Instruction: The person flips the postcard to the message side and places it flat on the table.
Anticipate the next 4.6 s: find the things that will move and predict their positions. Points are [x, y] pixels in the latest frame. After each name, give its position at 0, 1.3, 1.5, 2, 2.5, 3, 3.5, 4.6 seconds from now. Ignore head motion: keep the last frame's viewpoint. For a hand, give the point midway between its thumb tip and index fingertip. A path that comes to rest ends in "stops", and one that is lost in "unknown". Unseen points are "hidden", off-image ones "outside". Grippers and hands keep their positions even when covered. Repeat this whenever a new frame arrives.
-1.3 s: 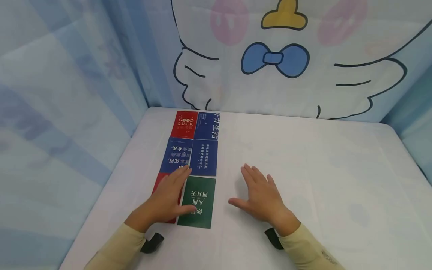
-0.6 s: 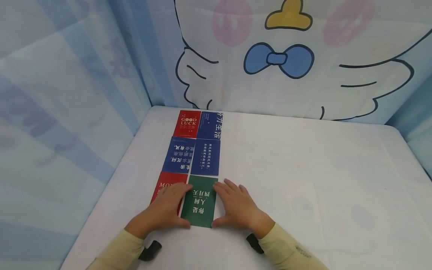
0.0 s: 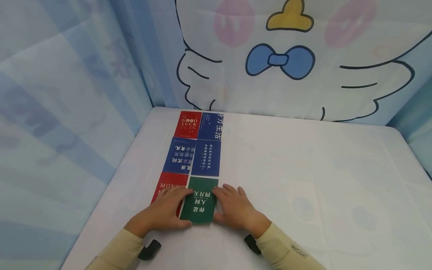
green postcard with white back: [200, 200] [201, 185] [202, 184] [202, 187] [201, 192] [200, 200] stops
left hand: [195, 206] [185, 182] [186, 181] [190, 184] [192, 188] [192, 196] [192, 197] [204, 165]
right hand: [213, 201] [219, 180] [221, 178] [216, 181] [215, 184] [214, 193] [214, 195] [218, 167]

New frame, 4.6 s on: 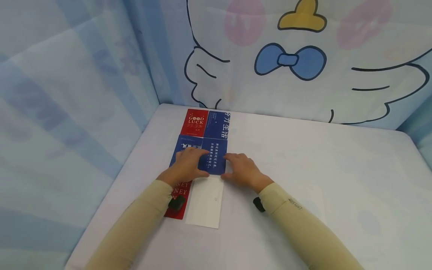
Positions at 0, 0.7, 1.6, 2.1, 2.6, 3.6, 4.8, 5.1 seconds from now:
blue postcard with small text lines: [214, 156] [214, 156] [214, 149] [216, 142] [216, 144] [215, 149] [215, 154] [215, 154]
left hand: [210, 163] [212, 162] [205, 147] [204, 138] [205, 140] [207, 149] [208, 155] [207, 156]
right hand: [223, 166] [222, 164] [228, 150] [234, 139] [231, 140] [229, 148] [227, 154] [225, 156]

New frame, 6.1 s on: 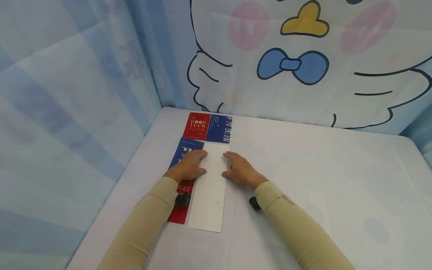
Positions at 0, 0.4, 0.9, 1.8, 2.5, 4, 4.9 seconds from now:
blue postcard with large edge characters: [219, 128] [219, 128] [219, 128] [219, 128] [219, 128] [223, 122] [224, 121]
left hand: [208, 162] [208, 163] [208, 162] [210, 162] [213, 156] [215, 137] [216, 138]
right hand: [225, 163] [224, 164] [225, 164] [226, 160] [234, 148] [227, 138] [227, 137]

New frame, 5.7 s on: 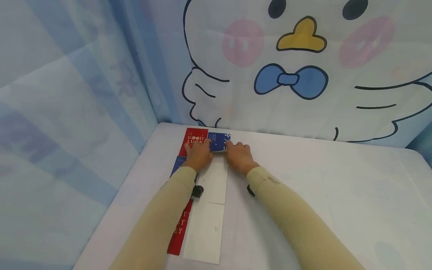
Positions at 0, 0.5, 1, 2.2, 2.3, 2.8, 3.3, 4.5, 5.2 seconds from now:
left hand: [213, 148] [213, 143] [207, 134] [212, 140] [213, 141] [213, 146] [214, 148] [213, 149] [207, 146]
right hand: [229, 147] [234, 142] [236, 137] [231, 141] [231, 141] [229, 146] [226, 149] stops

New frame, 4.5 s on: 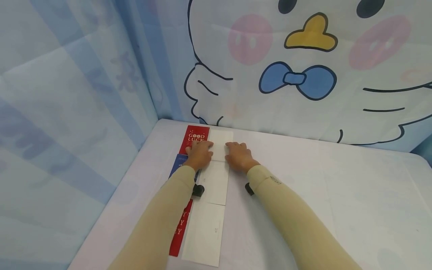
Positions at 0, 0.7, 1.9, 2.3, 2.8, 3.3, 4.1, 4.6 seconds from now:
left hand: [215, 149] [209, 145] [195, 147] [195, 147] [196, 147] [187, 141] [181, 134] [178, 132]
right hand: [228, 149] [228, 149] [201, 152] [201, 151] [201, 150] [204, 143] [206, 136] [207, 133]

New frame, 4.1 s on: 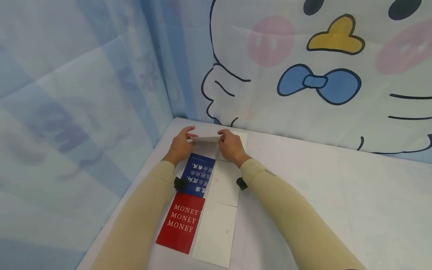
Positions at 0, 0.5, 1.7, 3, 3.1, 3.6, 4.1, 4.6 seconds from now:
left hand: [196, 133] [193, 131] [200, 138] [201, 145] [201, 144] [198, 152] [193, 180] [191, 182]
right hand: [221, 136] [222, 134] [219, 142] [217, 149] [217, 148] [215, 154] [210, 178] [203, 186]

